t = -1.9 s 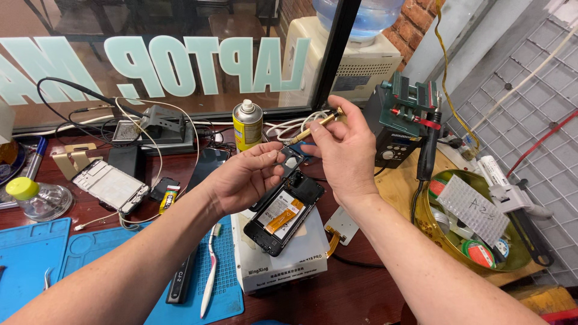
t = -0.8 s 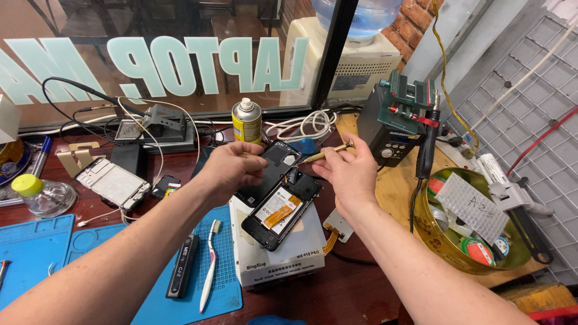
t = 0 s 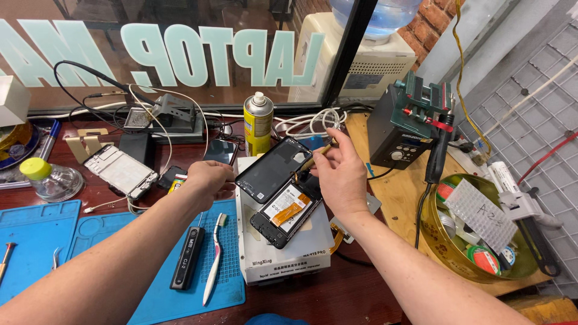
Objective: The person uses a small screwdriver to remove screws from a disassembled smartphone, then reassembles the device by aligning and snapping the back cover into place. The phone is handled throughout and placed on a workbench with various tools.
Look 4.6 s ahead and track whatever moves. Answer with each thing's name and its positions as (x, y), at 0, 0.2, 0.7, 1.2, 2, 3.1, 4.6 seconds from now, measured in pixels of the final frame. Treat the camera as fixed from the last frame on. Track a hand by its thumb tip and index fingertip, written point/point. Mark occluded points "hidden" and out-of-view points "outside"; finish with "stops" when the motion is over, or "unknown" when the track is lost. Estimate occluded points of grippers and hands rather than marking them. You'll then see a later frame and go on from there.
small gold screwdriver: (315, 157) (314, 157) (326, 156) (321, 142) (318, 146) (315, 153) (298, 154)
left hand: (234, 176)/(232, 173) (235, 178)/(235, 174) (244, 176)/(247, 179) (284, 169)/(279, 164) (289, 169)/(284, 171) (265, 184)/(238, 165) (262, 178)/(261, 155)
right hand: (316, 155)/(327, 131) (315, 155)/(325, 130) (326, 152)/(338, 131) (328, 138)/(342, 115) (322, 143)/(336, 120) (315, 151)/(318, 123) (297, 153)/(293, 122)

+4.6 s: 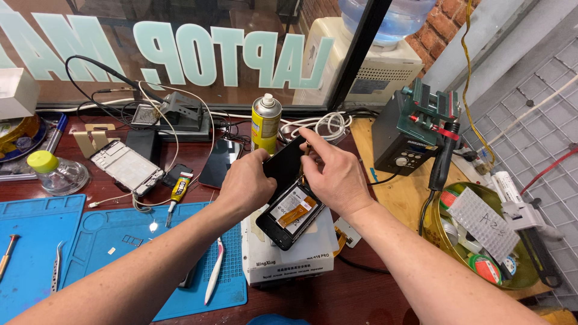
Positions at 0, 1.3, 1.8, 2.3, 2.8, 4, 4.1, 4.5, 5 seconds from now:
small gold screwdriver: (304, 159) (305, 155) (320, 150) (349, 169) (349, 171) (345, 162) (323, 153) (301, 160) (296, 161)
opened smartphone body with exposed battery: (293, 212) (293, 212) (293, 212) (293, 212) (309, 197) (293, 215) stops
black phone back cover: (283, 168) (285, 166) (287, 165) (284, 167) (282, 168) (282, 172) (279, 168) (283, 180) (279, 181)
left hand: (267, 181)/(267, 159) (269, 183)/(269, 166) (269, 183)/(268, 157) (267, 180)/(259, 163) (309, 222)/(306, 200) (261, 178)/(238, 167) (261, 184)/(253, 177) (226, 153)/(231, 163) (243, 189)/(248, 183)
right hand: (303, 157)/(301, 127) (300, 153)/(301, 131) (329, 140)/(334, 117) (356, 161)/(363, 146) (342, 172)/(343, 159) (338, 151)/(335, 156) (313, 154)/(313, 144) (281, 163)/(282, 158) (282, 167)/(280, 157)

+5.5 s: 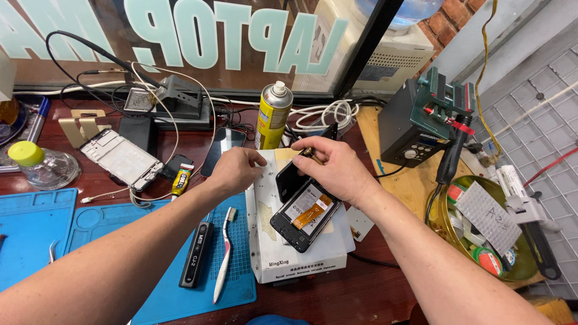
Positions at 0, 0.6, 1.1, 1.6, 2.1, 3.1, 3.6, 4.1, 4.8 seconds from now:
small gold screwdriver: (312, 155) (303, 154) (287, 159) (303, 144) (342, 122) (362, 141) (375, 121) (374, 126) (375, 139)
black phone back cover: (294, 177) (290, 171) (284, 170) (289, 167) (302, 165) (335, 167) (397, 189) stops
left hand: (260, 172)/(263, 166) (263, 166)/(263, 165) (264, 166)/(265, 161) (264, 150)/(263, 154) (270, 139)/(272, 130) (290, 169)/(288, 166) (312, 144)/(313, 141) (313, 145)/(315, 142) (334, 165)/(338, 146)
right hand: (296, 162)/(294, 150) (286, 161)/(285, 149) (278, 171)/(271, 149) (289, 153)/(286, 136) (357, 94)/(340, 114) (371, 126)/(363, 132) (377, 118)/(398, 89) (375, 121)/(392, 91) (369, 137)/(379, 105)

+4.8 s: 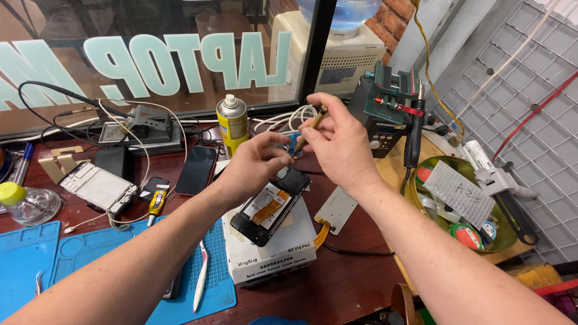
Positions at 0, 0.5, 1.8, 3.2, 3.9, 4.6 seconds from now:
small gold screwdriver: (310, 130) (315, 141) (309, 146) (307, 138) (310, 141) (329, 159)
left hand: (286, 161)/(289, 143) (274, 167)/(295, 128) (296, 197)/(295, 183) (293, 205)/(294, 187) (293, 204)/(294, 187) (216, 157)/(210, 150)
right hand: (304, 129)/(307, 99) (313, 136)/(319, 113) (304, 153)/(308, 129) (305, 143)/(306, 123) (307, 146)/(308, 124) (325, 133)/(321, 139)

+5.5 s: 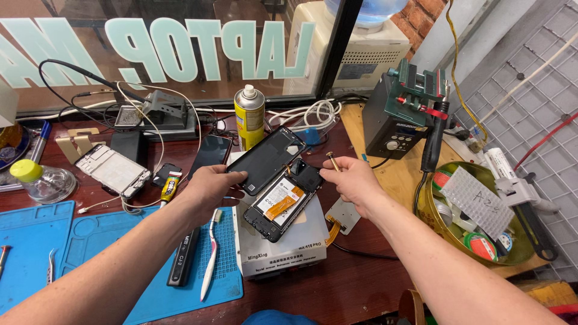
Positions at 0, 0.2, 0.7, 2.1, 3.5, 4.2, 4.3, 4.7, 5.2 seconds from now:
small gold screwdriver: (335, 165) (331, 167) (328, 167) (326, 131) (327, 129) (329, 143) (330, 145) (331, 153) (328, 162)
black phone back cover: (266, 162) (265, 161) (265, 162) (274, 148) (276, 143) (274, 144) (275, 149) (282, 172) (282, 195)
left hand: (244, 174)/(245, 181) (245, 174)/(246, 181) (244, 175)/(245, 181) (240, 158)/(221, 153) (277, 171)/(273, 173) (266, 168)/(257, 170) (241, 167)/(237, 171) (232, 169)/(232, 156) (261, 197)/(265, 193)
right hand: (322, 172)/(324, 168) (318, 177)/(320, 170) (315, 179)/(317, 170) (312, 127)/(310, 140) (321, 126)/(318, 137) (320, 129)/(317, 140) (318, 134)/(314, 145) (324, 153)/(313, 149) (317, 170)/(312, 165)

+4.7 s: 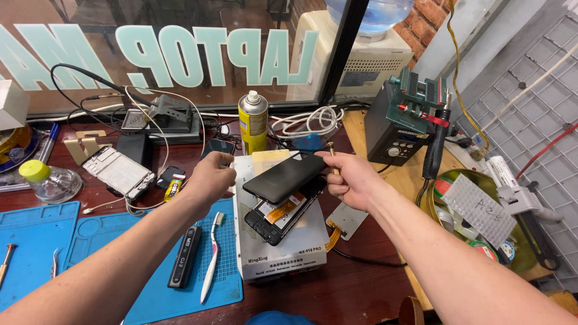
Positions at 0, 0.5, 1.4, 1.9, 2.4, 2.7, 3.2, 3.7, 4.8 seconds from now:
small gold screwdriver: (333, 158) (330, 167) (329, 215) hidden hidden hidden hidden hidden hidden
black phone back cover: (284, 177) (283, 199) (265, 165) (284, 171) (290, 196) (291, 196) (291, 195) (286, 199) (283, 195)
left hand: (235, 173)/(235, 160) (263, 201)/(267, 197) (258, 160)/(262, 183) (280, 181)/(268, 192) (295, 229)/(271, 187) (295, 230)/(269, 189) (297, 230)/(268, 197) (273, 207)/(256, 196) (273, 198)/(256, 197)
right hand: (326, 158)/(315, 154) (320, 175)/(315, 169) (331, 203)/(328, 206) (336, 168)/(334, 169) (308, 168)/(304, 162) (308, 170)/(306, 163) (309, 170)/(305, 165) (308, 170)/(307, 173) (309, 156)/(305, 160)

